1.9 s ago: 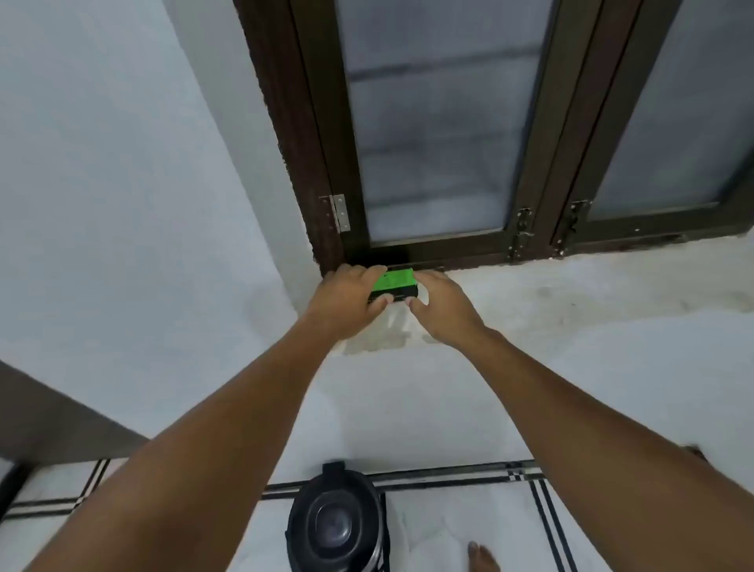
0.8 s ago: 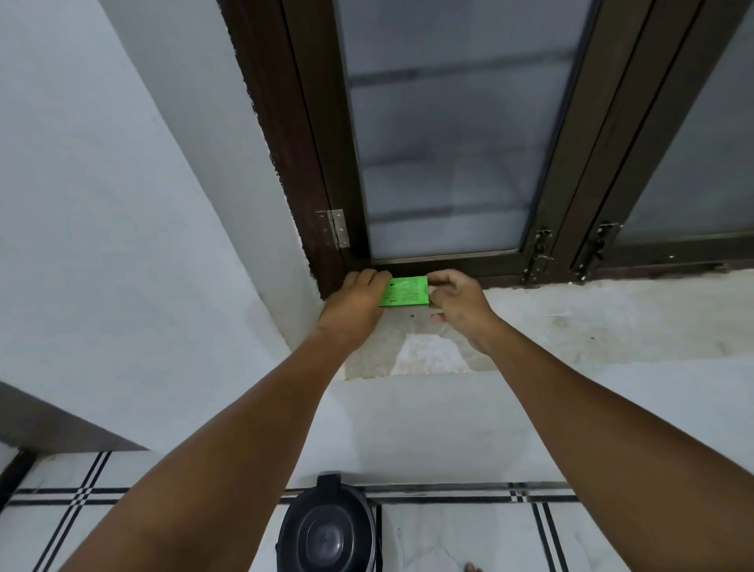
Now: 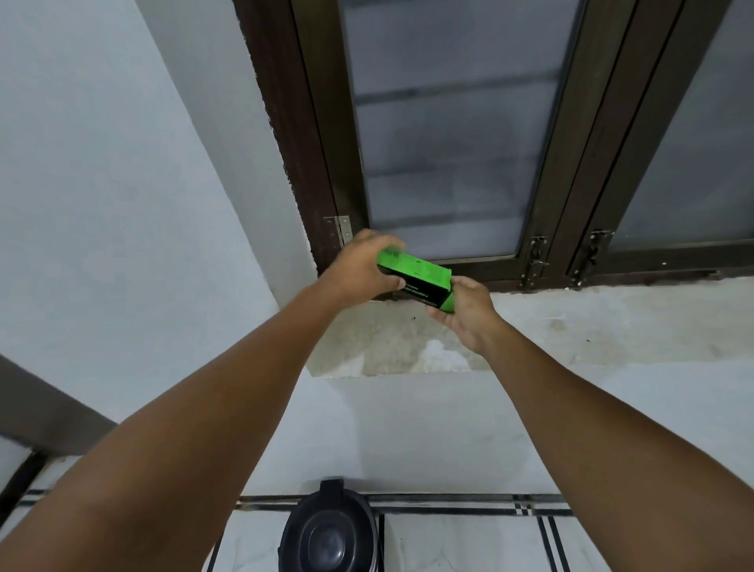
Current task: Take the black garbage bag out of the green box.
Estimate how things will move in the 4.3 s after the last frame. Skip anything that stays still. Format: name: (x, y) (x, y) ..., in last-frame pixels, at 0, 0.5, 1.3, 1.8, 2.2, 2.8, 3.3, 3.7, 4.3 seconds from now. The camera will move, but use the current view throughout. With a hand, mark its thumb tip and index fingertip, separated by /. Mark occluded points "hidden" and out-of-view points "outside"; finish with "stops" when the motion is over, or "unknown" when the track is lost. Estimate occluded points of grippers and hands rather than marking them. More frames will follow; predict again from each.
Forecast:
green and black box: (416, 278) (425, 257) (387, 246) (394, 298) (416, 306) stops
roll of black garbage bags: hidden (445, 312) (474, 276) (423, 296) (401, 267) (388, 293) (371, 304) (369, 314) (363, 307)
black garbage bag: hidden hidden hidden hidden hidden (414, 283) (411, 309) (415, 315) (412, 300)
left hand: (399, 283)/(400, 242) (410, 216)/(387, 196) (368, 231)/(356, 215) (374, 292)/(376, 277) (407, 252)/(415, 269) (386, 258)/(399, 270) (393, 294)/(385, 283) (381, 292)/(388, 293) (378, 285)/(375, 279)
right hand: (449, 287)/(435, 283) (451, 268)/(427, 285) (506, 265)/(492, 289) (450, 271)/(451, 300) (420, 250)/(421, 260) (421, 269)/(419, 272) (391, 262)/(400, 290) (394, 299)/(409, 303) (418, 272)/(412, 283)

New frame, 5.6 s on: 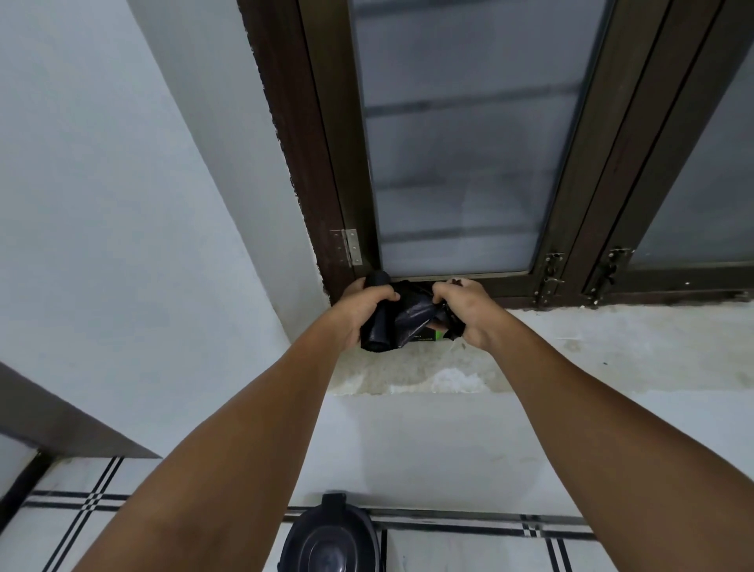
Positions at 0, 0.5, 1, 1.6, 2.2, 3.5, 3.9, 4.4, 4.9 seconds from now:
roll of black garbage bags: (377, 314) (374, 314) (374, 313) (374, 312) (377, 315) (398, 304) (391, 304) (395, 317) (391, 308)
black garbage bag: (423, 313) (420, 314) (421, 311) (423, 314) (425, 321) (418, 298) (417, 304) (432, 328) (418, 323)
left hand: (400, 298)/(389, 286) (391, 287)/(392, 288) (399, 286)/(389, 284) (382, 279)/(391, 295) (398, 290)/(395, 289) (402, 261)/(417, 283) (393, 261)/(403, 280) (407, 276)/(412, 299) (400, 261)/(412, 287)
right hand: (434, 302)/(437, 296) (406, 281)/(416, 293) (430, 294)/(434, 292) (431, 284)/(430, 289) (415, 302)/(420, 302) (415, 275)/(414, 278) (416, 273)/(414, 281) (403, 292)/(410, 316) (402, 283)/(389, 294)

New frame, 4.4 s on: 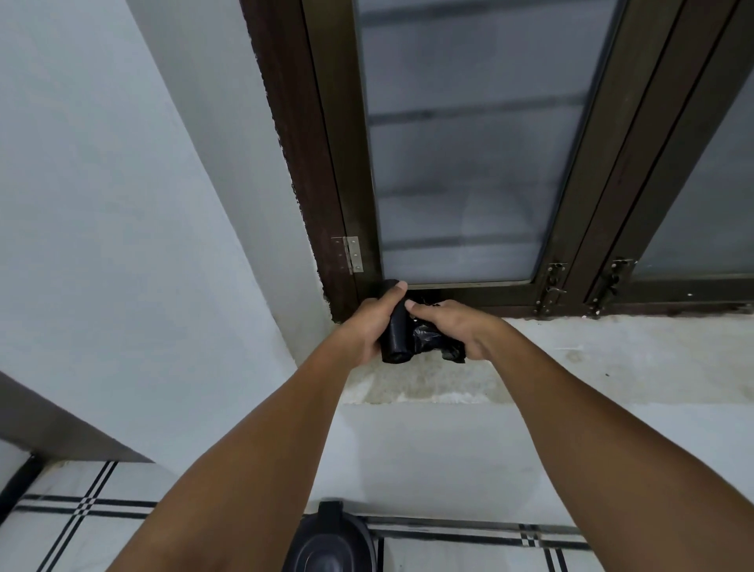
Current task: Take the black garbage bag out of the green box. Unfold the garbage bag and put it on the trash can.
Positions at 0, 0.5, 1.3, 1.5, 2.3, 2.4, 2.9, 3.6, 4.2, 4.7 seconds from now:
green and black box: (431, 339) (431, 339) (431, 339) (431, 339) (431, 339) (431, 339) (431, 339) (431, 339) (422, 325) (408, 318)
roll of black garbage bags: (396, 326) (392, 316) (391, 324) (391, 320) (394, 334) (398, 335) (437, 338) (430, 316) (450, 316) (447, 323)
black garbage bag: (434, 339) (420, 333) (437, 343) (431, 343) (447, 337) (455, 337) (487, 346) (533, 353) stops
left hand: (408, 285)/(413, 308) (402, 270)/(413, 295) (403, 278)/(398, 302) (392, 273)/(404, 298) (399, 282)/(389, 303) (406, 284)/(394, 305) (444, 308)/(445, 322) (436, 294)/(429, 297) (407, 348)/(402, 313) (390, 341)/(390, 314)
right hand: (404, 301)/(411, 325) (404, 292)/(391, 303) (399, 318)/(411, 336) (400, 305)/(396, 324) (432, 308)/(434, 318) (447, 324)/(450, 318) (486, 332)/(518, 319) (428, 307)/(426, 305) (456, 312)/(460, 306) (456, 297)/(461, 311)

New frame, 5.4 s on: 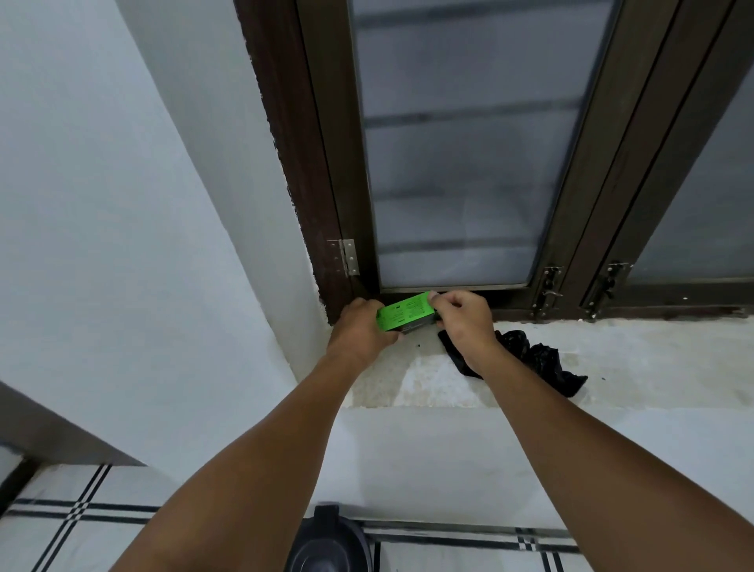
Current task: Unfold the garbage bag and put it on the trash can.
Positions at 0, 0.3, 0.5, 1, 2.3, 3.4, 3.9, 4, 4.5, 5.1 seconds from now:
green and black box: (405, 314) (400, 310) (403, 311) (402, 312) (398, 335) (391, 342) stops
black garbage bag: (525, 355) (525, 355) (525, 355) (525, 355) (525, 355) (501, 353) (512, 380) (509, 392) (350, 512) outside
left hand: (401, 335)/(384, 310) (401, 333)/(383, 310) (404, 336)/(385, 311) (399, 336)/(382, 308) (390, 347)/(379, 312) (494, 372)/(489, 345) (493, 377)/(487, 382) (490, 382)/(489, 388) (251, 460)/(269, 456) outside
right hand: (430, 292)/(433, 311) (450, 292)/(435, 284) (436, 302)/(455, 284) (437, 300)/(432, 293) (426, 335)/(421, 332) (510, 372)/(524, 350) (533, 372)/(525, 375) (528, 374)/(521, 381) (387, 555)/(391, 553) outside

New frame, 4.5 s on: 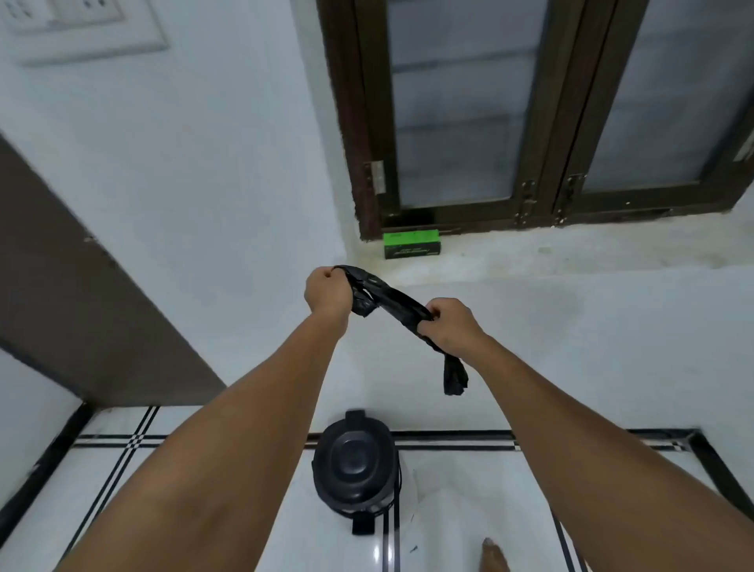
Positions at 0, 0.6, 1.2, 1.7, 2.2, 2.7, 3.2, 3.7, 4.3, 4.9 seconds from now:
black garbage bag: (398, 305) (338, 418) (267, 468) (267, 399) (283, 403) (296, 405) (265, 390) (277, 406) (285, 424) (276, 424)
left hand: (333, 280)/(344, 278) (326, 408)/(322, 397) (271, 407)/(282, 418) (246, 380)/(256, 384) (276, 388)/(287, 378) (262, 406)/(268, 367) (226, 394)/(241, 389) (241, 392)/(265, 381) (232, 410)/(246, 406) (234, 396)/(238, 384)
right hand: (422, 328)/(425, 326) (331, 374)/(331, 375) (281, 418)/(288, 420) (268, 381)/(283, 380) (284, 368)/(302, 378) (285, 372)/(306, 376) (291, 352)/(320, 374) (292, 403)/(307, 404) (321, 391)/(329, 412) (319, 405)/(290, 413)

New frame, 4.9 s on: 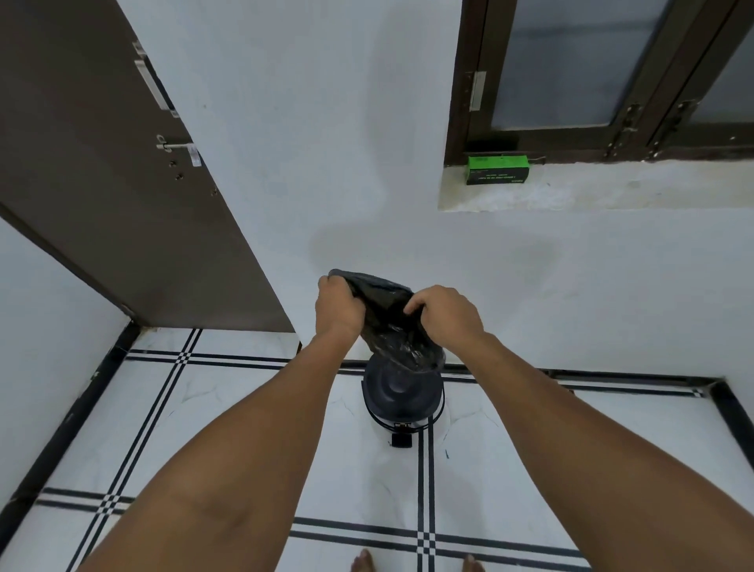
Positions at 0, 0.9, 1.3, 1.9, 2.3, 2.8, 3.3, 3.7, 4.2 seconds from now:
black garbage bag: (392, 322) (395, 313) (405, 330) (398, 342) (387, 357) (394, 351) (398, 384) (392, 368) (391, 416)
left hand: (346, 297)/(345, 288) (345, 319)/(342, 267) (352, 341)/(352, 325) (356, 341)/(349, 315) (353, 337)/(348, 330) (365, 333)/(367, 327) (365, 372)/(378, 370) (368, 382)/(380, 384) (375, 424)/(375, 433)
right hand: (434, 308)/(405, 314) (443, 324)/(440, 312) (453, 343)/(449, 333) (438, 343)/(440, 326) (425, 357)/(430, 343) (424, 352)/(429, 341) (425, 375)/(428, 366) (420, 375)/(424, 372) (424, 402)/(427, 399)

